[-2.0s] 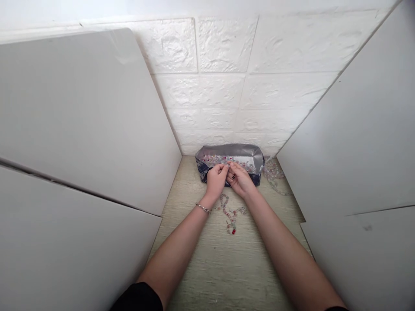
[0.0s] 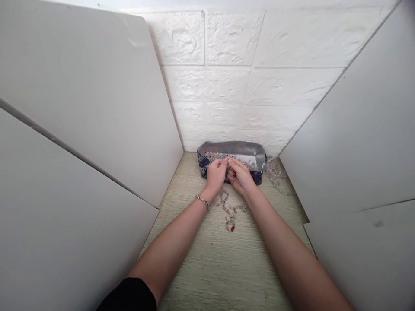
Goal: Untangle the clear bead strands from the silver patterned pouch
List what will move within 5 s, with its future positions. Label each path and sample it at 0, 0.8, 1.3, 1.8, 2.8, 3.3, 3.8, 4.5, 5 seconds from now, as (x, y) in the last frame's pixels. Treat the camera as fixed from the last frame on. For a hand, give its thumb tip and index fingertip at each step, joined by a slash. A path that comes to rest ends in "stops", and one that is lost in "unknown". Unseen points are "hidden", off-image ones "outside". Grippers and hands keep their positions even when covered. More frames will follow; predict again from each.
right hand: (229, 161)/(227, 159) (230, 162)/(234, 164) (230, 161)/(232, 162) (231, 160)/(231, 161) (236, 158)/(235, 156) (235, 161)/(236, 156) (235, 158)/(237, 160) (233, 155)/(232, 157) (230, 155)/(227, 158)

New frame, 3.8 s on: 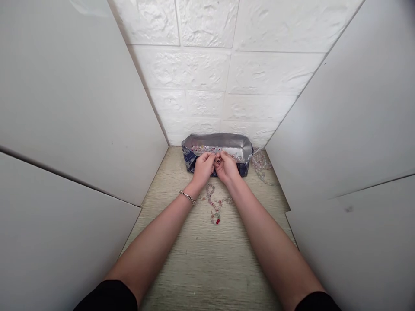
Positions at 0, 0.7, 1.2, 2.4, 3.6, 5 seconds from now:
right hand: (220, 152)/(222, 153) (218, 148)/(217, 150) (215, 149)/(212, 152) stops

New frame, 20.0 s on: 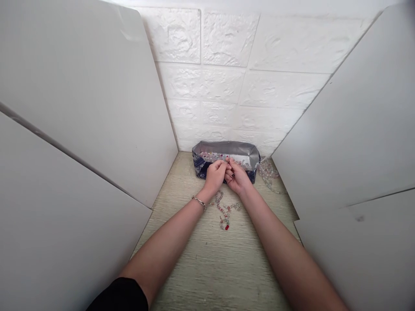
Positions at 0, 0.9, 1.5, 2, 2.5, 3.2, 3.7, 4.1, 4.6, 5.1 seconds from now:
right hand: (230, 157)/(227, 160) (230, 157)/(227, 158) (231, 157)/(229, 157) (230, 158)/(227, 158) (230, 166)/(229, 158) (232, 158)/(229, 157) (227, 165)/(227, 156) (227, 168)/(229, 157) (230, 170)/(232, 159) (231, 170)/(233, 160)

